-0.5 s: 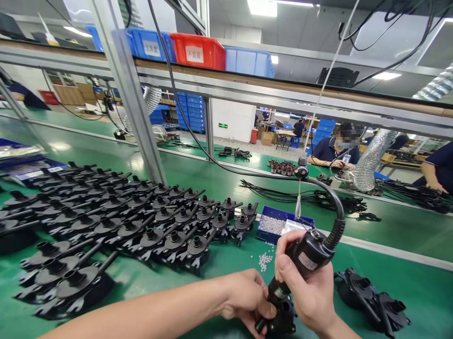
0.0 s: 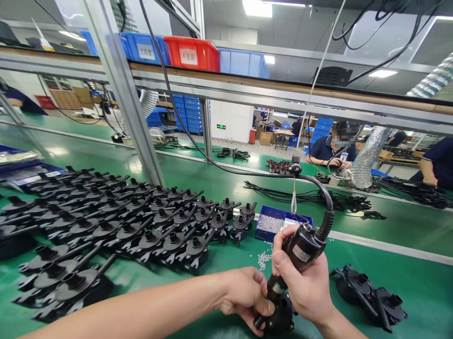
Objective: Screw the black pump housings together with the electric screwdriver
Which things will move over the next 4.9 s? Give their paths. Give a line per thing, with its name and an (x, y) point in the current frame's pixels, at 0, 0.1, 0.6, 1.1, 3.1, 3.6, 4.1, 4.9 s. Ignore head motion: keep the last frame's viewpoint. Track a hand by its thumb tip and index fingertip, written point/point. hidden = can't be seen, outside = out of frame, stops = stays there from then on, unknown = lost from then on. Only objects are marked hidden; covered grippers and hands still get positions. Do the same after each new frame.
black electric screwdriver: (295, 256) (294, 257) (292, 258) (292, 255) hidden hidden (309, 259) (299, 256)
black pump housing: (279, 317) (279, 318) (281, 315) (279, 316) hidden hidden (271, 298) (265, 302)
right hand: (274, 247)/(280, 243) (274, 252)/(278, 246) (313, 257)/(280, 232) (271, 252)/(276, 238) unknown

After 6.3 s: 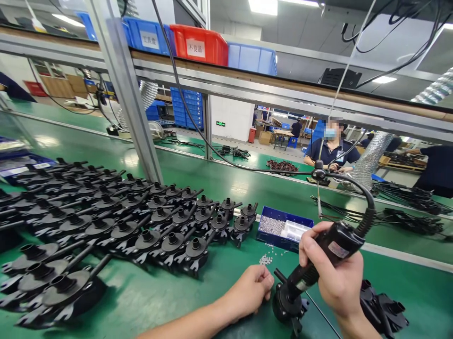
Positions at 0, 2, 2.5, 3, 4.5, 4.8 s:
black electric screwdriver: (324, 256) (301, 243) (307, 249) (310, 250) (303, 258) (343, 253)
black pump housing: (289, 304) hidden (299, 309) hidden (286, 302) (285, 292)
right hand: (306, 236)/(311, 235) (284, 229)/(289, 224) (286, 238)/(293, 231) (291, 242)/(296, 232) (281, 248)/(284, 248) (316, 241)/(324, 234)

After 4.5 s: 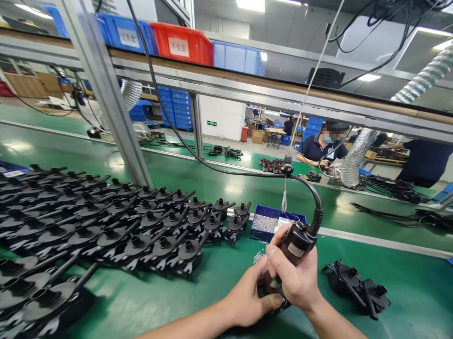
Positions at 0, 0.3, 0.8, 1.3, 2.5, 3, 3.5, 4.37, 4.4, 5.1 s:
black electric screwdriver: (292, 251) (327, 245) (306, 240) (308, 242) (314, 259) (315, 267) (329, 263) (294, 248) (294, 248) (294, 252)
black pump housing: (275, 294) (272, 284) (271, 286) (272, 287) (273, 285) (273, 289) (282, 306) stops
left hand: (286, 306)/(285, 271) (277, 301)/(270, 251) (276, 302)/(270, 255) (276, 301)/(270, 252) (278, 304)/(275, 254) (280, 306)/(278, 256) (291, 338)/(278, 271) outside/(280, 276) stops
right hand: (271, 244)/(273, 244) (303, 235)/(310, 228) (284, 233)/(288, 233) (286, 236)/(290, 239) (289, 277)/(296, 267) (287, 286)/(294, 278) (305, 253)/(310, 248) (275, 241)/(281, 247) (275, 242)/(282, 246) (275, 247)/(283, 249)

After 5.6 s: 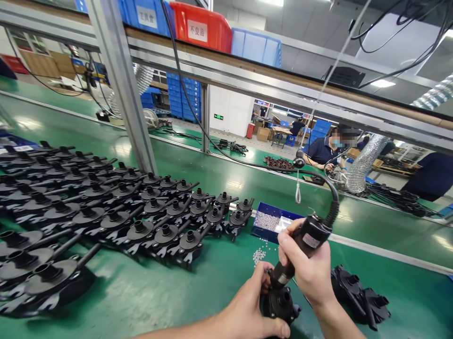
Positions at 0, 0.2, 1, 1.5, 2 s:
black electric screwdriver: (301, 248) (330, 243) (292, 219) stops
black pump housing: (279, 305) (279, 305) (259, 274) (261, 258) (263, 255)
left hand: outside/(279, 276) outside/(276, 268) (253, 282)/(255, 249) (254, 267)/(248, 241) (266, 271)/(259, 249)
right hand: (283, 230)/(289, 235) (305, 225)/(311, 226) (278, 252)/(292, 276) (278, 256)/(281, 272) (276, 253)/(290, 269)

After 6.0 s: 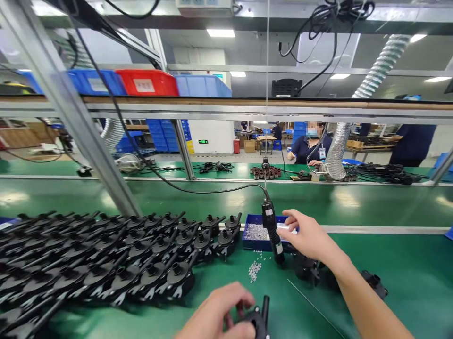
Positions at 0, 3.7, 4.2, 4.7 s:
black electric screwdriver: (272, 229) hidden (270, 259) (271, 260)
black pump housing: (253, 325) hidden (267, 302) (262, 317)

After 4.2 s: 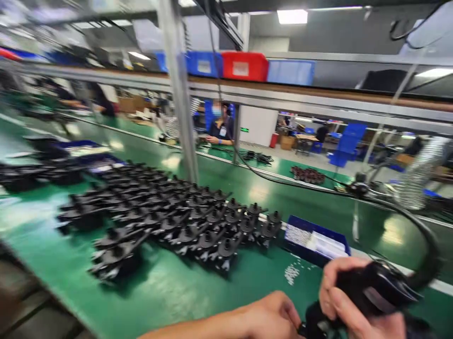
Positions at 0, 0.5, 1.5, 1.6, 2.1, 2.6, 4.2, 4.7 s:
black electric screwdriver: (361, 294) (363, 296) (357, 285) (354, 282) (388, 292) (383, 291) hidden hidden
black pump housing: (319, 325) outside (320, 333) (320, 333) (320, 333) (320, 333) hidden hidden
left hand: outside/(296, 331) outside/(296, 334) (301, 287)/(302, 290) (287, 276)/(293, 280) (278, 273)/(279, 284) (300, 319)/(300, 321) unknown
right hand: (331, 283)/(343, 274) (335, 283)/(339, 271) (324, 274)/(329, 264) (324, 268)/(329, 260) (346, 268)/(358, 262) (351, 265)/(358, 257) unknown

